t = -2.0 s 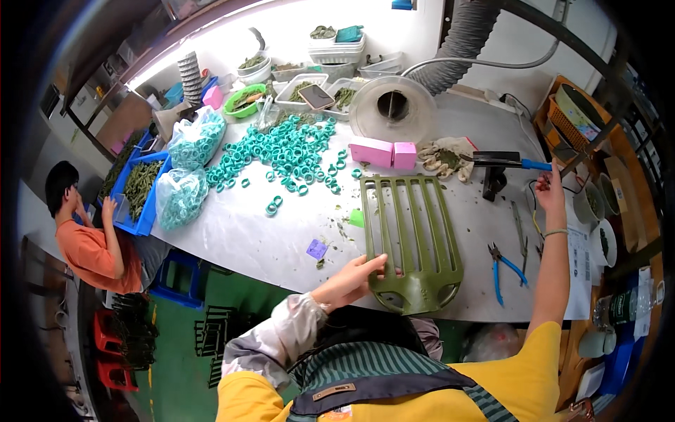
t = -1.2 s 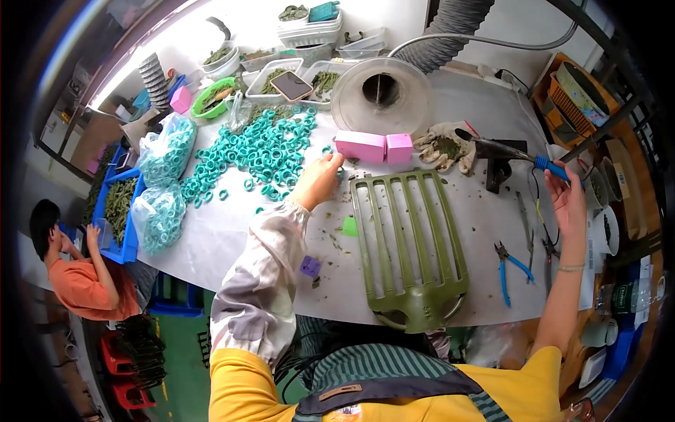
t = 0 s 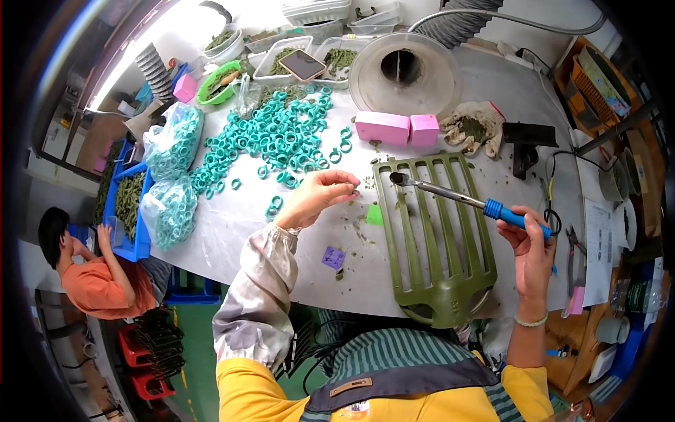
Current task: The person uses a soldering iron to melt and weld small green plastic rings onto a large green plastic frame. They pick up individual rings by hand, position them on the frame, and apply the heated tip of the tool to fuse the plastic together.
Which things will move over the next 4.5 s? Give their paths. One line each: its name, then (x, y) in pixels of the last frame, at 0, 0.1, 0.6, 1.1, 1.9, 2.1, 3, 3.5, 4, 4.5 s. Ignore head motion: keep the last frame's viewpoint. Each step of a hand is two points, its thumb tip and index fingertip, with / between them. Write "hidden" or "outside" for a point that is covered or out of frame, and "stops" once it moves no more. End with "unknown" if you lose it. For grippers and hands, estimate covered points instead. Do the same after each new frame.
left hand: (353, 187)/(359, 184) (354, 192)/(359, 187) (368, 182)/(373, 171) (376, 176)/(380, 163) (312, 167)/(320, 158) (316, 166)/(318, 157) (392, 170)/(393, 156) (392, 173)/(396, 158) (325, 159)/(320, 153) (335, 176)/(322, 175)
right hand: (531, 217)/(515, 210) (530, 218)/(515, 211) (515, 211)/(498, 206) (502, 204)/(486, 201) (522, 215)/(506, 212) (524, 216)/(509, 212) (524, 208)/(508, 205) (527, 206)/(511, 204) (535, 214)/(520, 212) (537, 216)/(522, 212)

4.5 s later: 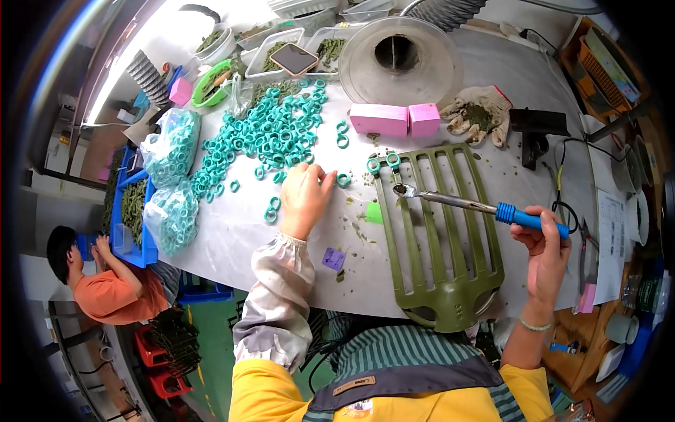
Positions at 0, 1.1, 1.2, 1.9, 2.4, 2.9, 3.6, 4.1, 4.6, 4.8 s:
left hand: (332, 174)/(320, 174) (415, 164)/(419, 152) (413, 163)/(417, 149) (349, 184)/(344, 167) (344, 182)/(341, 176) (429, 159)/(434, 143) (304, 180)/(309, 173) (286, 199)/(286, 190) (361, 180)/(359, 168) (434, 166)/(437, 151)
right hand: (547, 215)/(531, 210) (549, 205)/(535, 202) (551, 207)/(537, 203) (561, 218)/(545, 214) (566, 220)/(550, 216) (557, 203)/(542, 199) (571, 218)/(556, 215) (572, 220)/(557, 216) (580, 221)/(565, 217) (579, 216)/(565, 211)

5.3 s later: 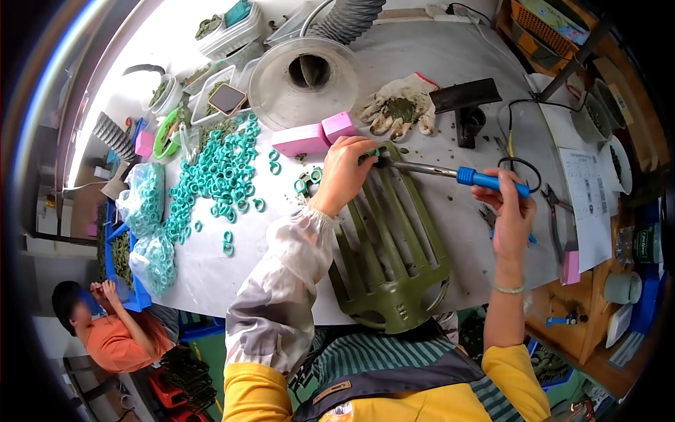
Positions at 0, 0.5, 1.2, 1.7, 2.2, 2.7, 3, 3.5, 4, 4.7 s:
left hand: (374, 159)/(377, 143) (253, 163)/(246, 162) (389, 155)/(394, 140) (388, 151)/(391, 134) (191, 221)/(170, 218) (190, 187)/(190, 183) (191, 215)/(193, 208) (172, 263)/(154, 262) (140, 271)/(144, 271) (134, 200)/(134, 204)
right hand: (507, 174)/(491, 175) (531, 189)/(514, 190) (534, 182)/(518, 179) (544, 184)/(528, 182) (540, 184)/(522, 185) (592, 164)/(583, 158) (573, 94)/(566, 95) (560, 98)/(553, 96) (265, 257)/(261, 252) (216, 270)/(205, 259)

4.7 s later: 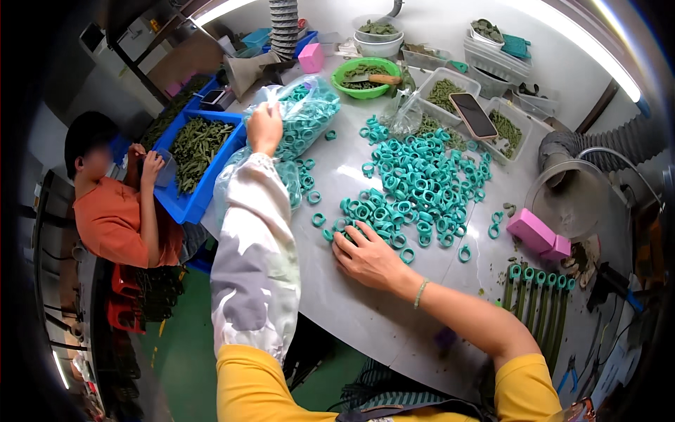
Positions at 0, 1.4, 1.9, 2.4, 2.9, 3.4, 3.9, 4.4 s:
left hand: (280, 104)/(274, 108) (330, 177)/(323, 163) (357, 216)/(359, 200) (349, 197)/(347, 174) (281, 184)/(286, 162) (258, 175)/(258, 166) (250, 174)/(249, 165) (328, 166)/(325, 148)
right hand: (342, 266)/(338, 246) (354, 156)/(362, 146) (391, 239)/(393, 223) (427, 312)/(427, 290) (420, 316)/(419, 298) (286, 194)/(285, 172) (314, 203)/(312, 193) (339, 190)/(340, 176)

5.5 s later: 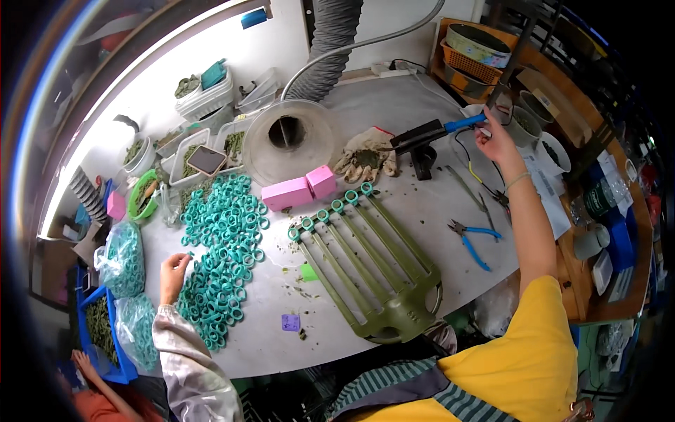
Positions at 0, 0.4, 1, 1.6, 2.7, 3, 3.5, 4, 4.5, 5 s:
left hand: (187, 259)/(188, 260) (224, 281)/(221, 266) (299, 252)/(296, 239) (302, 252)/(301, 238) (287, 275)/(286, 261) (301, 270)/(300, 256) (308, 265)/(310, 251) (253, 270)/(252, 266) (246, 240)/(238, 249) (299, 283)/(296, 266)
right hand: (483, 111)/(480, 123) (490, 111)/(481, 111) (466, 198)/(453, 201) (418, 207)/(406, 212) (447, 209)/(435, 214) (444, 210)/(432, 216) (433, 214)/(421, 219) (449, 213)/(437, 221) (454, 214)/(441, 222) (454, 214)/(442, 221)

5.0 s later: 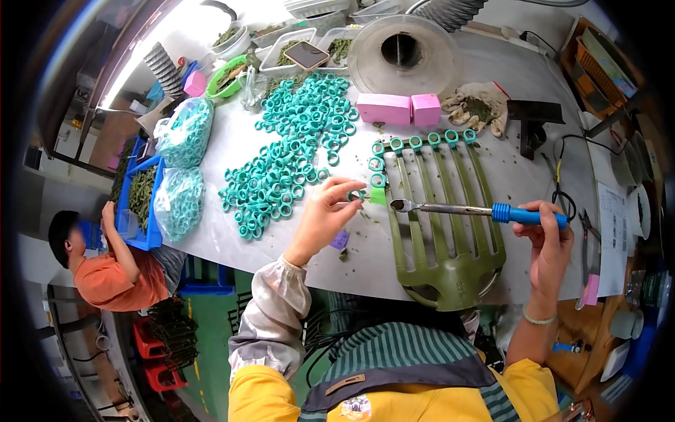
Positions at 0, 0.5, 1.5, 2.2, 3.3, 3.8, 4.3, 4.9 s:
left hand: (362, 203)/(366, 185) (381, 206)/(391, 191) (334, 191)/(338, 177) (386, 223)/(394, 208) (386, 245)/(394, 229) (372, 218)/(376, 206) (320, 185)/(313, 179) (392, 262)/(401, 246)
right hand: (547, 206)/(532, 207) (525, 202)/(511, 202) (554, 216)/(540, 217) (537, 212)/(523, 212) (551, 224)/(536, 226) (561, 227)/(547, 230) (567, 231)/(551, 235) (546, 232)/(533, 231)

